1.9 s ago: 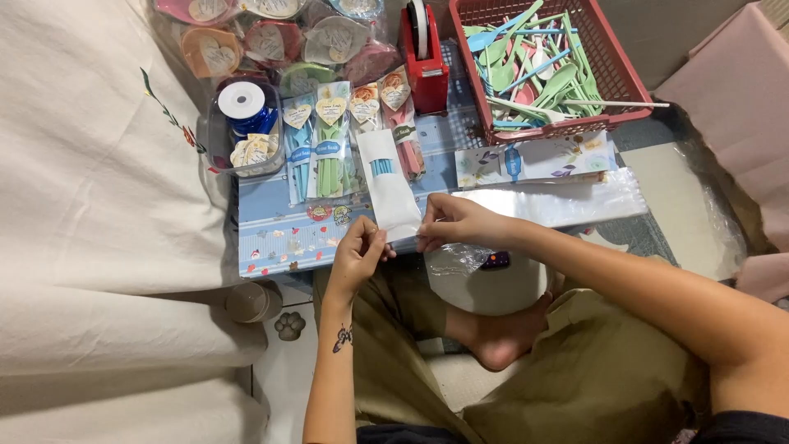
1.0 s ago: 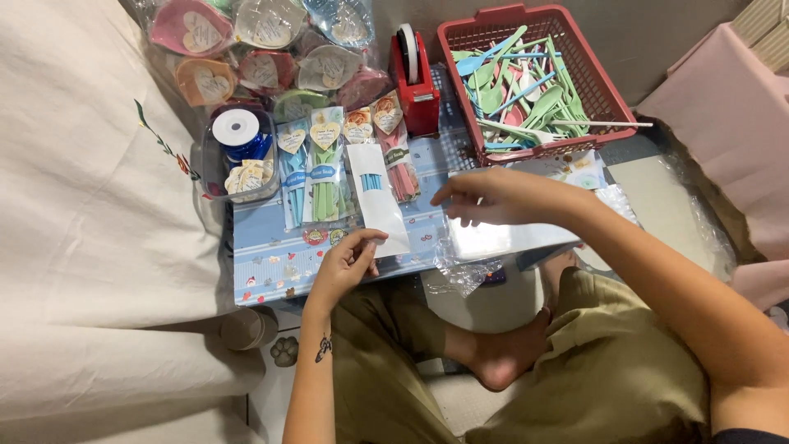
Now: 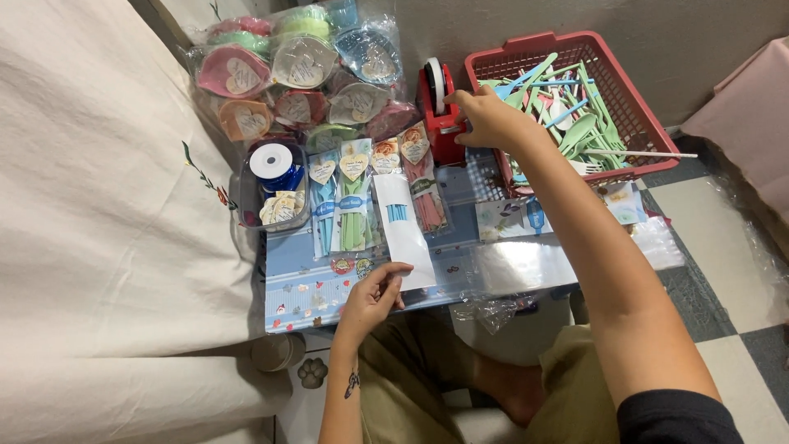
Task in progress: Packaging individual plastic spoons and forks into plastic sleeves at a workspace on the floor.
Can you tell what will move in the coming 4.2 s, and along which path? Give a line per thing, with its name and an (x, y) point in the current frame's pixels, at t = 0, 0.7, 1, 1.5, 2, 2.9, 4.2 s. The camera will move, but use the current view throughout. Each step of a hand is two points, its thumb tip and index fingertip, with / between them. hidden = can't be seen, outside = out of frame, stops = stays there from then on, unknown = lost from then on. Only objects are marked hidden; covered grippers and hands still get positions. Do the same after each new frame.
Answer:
piece of clear tape: hidden hidden hidden (445, 124) (444, 132) (439, 132) (424, 142)
right hand: (458, 142)/(448, 103) (444, 112)/(437, 102) (454, 109)/(449, 107) (444, 126)/(445, 125) (445, 140)/(444, 135) (445, 132)/(440, 133) (442, 161)/(420, 145)

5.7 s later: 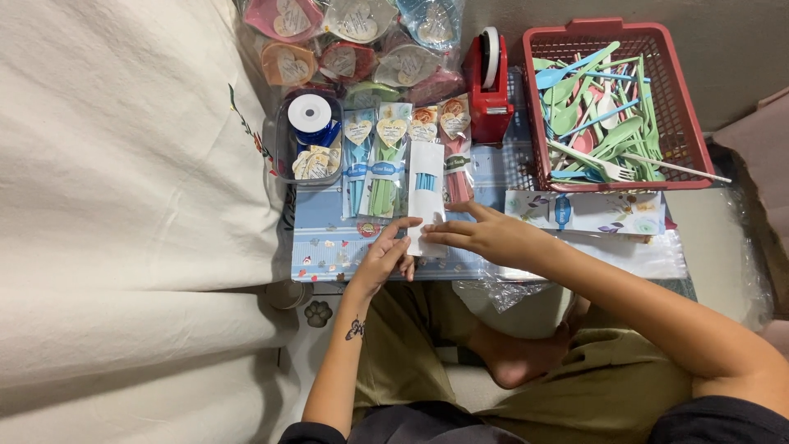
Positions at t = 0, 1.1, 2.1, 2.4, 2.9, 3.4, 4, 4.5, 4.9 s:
packet of blue cutlery with white-backed card: (425, 199) (451, 201) (421, 162) (429, 165) stops
clear plastic sleeve: hidden hidden hidden hidden (595, 259) (595, 259) (595, 264) (496, 317) (404, 242)
left hand: (407, 239)/(419, 220) (384, 265)/(392, 226) (396, 243)/(401, 231) (396, 244)/(401, 232) (399, 244)/(404, 233) (400, 245)/(405, 235) (398, 246)/(406, 239) (462, 369)/(482, 360) (430, 270)/(439, 263)
right hand: (473, 235)/(425, 234) (437, 222)/(425, 215) (438, 205)/(430, 159) (467, 199)/(457, 182) (527, 282)/(523, 275) (523, 274)/(530, 261) (534, 287)/(543, 274) (497, 391)/(483, 394) (592, 242)/(583, 217)

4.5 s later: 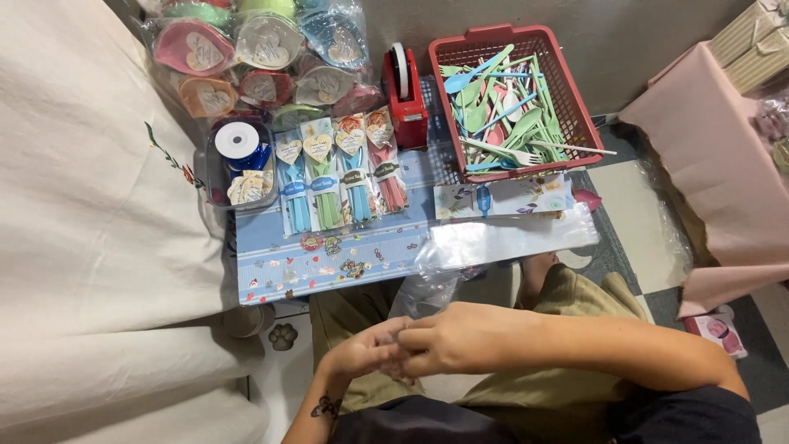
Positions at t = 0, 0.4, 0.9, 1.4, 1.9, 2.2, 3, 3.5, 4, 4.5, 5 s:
clear plastic sleeve: (422, 296) (320, 239) (394, 247) (364, 191) (344, 72) (351, 95) (386, 249) stops
floral backing card with blue label: (503, 197) (503, 197) (503, 197) (503, 197) (503, 197) (503, 197) (493, 194) (495, 198) (502, 186) (497, 192) (465, 219)
left hand: (400, 350)/(422, 340) (351, 261)/(358, 253) (385, 249)/(395, 257) (350, 187)/(368, 193) (334, 95)/(348, 93) (358, 144)/(376, 144) (371, 226)/(380, 227) stops
right hand: (425, 360)/(411, 365) (503, 217)/(491, 196) (509, 221)/(472, 204) (508, 218)/(483, 201) (514, 203)/(473, 195) (514, 213)/(484, 200) (509, 207)/(484, 199) (508, 207)/(480, 197) (518, 201)/(523, 185) (491, 215)/(512, 200) (457, 247)/(473, 230)

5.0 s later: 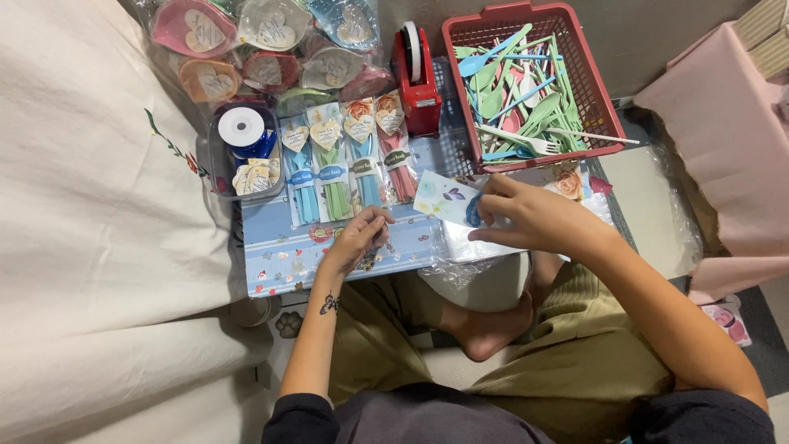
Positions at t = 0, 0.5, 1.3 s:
floral backing card with blue label: (483, 211) (464, 263) (458, 239)
right hand: (475, 240)/(492, 222) (451, 279)/(464, 266) (452, 254)/(458, 244)

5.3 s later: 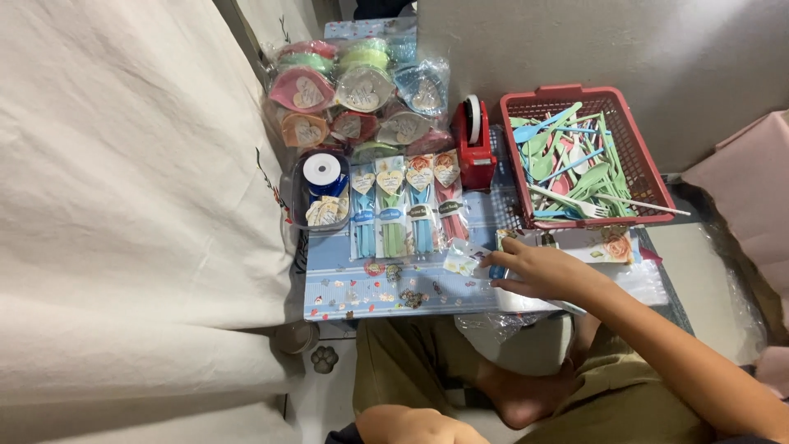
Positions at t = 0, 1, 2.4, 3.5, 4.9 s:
clear plastic sleeve: (505, 268) (502, 252) (431, 251) (434, 256) (429, 257)
floral backing card with blue label: (508, 268) (506, 253) (431, 251) (434, 256) (429, 257)
left hand: outside (432, 248)/(439, 241) (472, 279)/(462, 283) (394, 251)/(401, 254) (393, 250)/(400, 257)
right hand: (496, 285)/(484, 265) (510, 280)/(506, 237) (491, 274)/(475, 249) (496, 257)/(496, 240) (601, 182)/(604, 178)

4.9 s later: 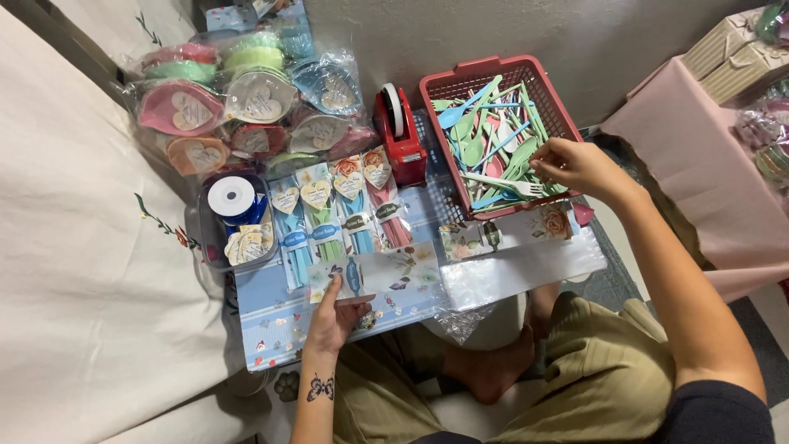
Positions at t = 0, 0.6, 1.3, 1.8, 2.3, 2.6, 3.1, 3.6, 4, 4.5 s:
clear plastic sleeve: (375, 274) (369, 267) (366, 265) (349, 254) (338, 250) (347, 252) (351, 251) (351, 251) (345, 253) (335, 253)
floral backing card with blue label: (375, 274) (369, 267) (366, 265) (349, 254) (338, 250) (347, 252) (352, 254) (351, 253) (345, 255) (335, 254)
green plastic spoon: (515, 170) (507, 161) (506, 156) (524, 113) (459, 155) (427, 185) (379, 231) (367, 241) (357, 245) (339, 250)
left hand: (334, 276)/(344, 281) (329, 273)/(344, 280) (335, 280)/(341, 280) (325, 280)/(329, 287) (316, 279)/(327, 280) (323, 281)/(328, 283) (318, 276)/(351, 279) (320, 271)/(351, 270) (309, 275)/(358, 270) (300, 278)/(346, 271)
right hand: (534, 167)/(536, 160) (525, 141)/(526, 132) (521, 133)/(513, 128) (576, 86)/(566, 83) (505, 122)/(505, 116) (472, 152)/(468, 148) (418, 201)/(416, 191) (410, 208)/(406, 201) (401, 211)/(396, 206) (397, 203)/(380, 217)

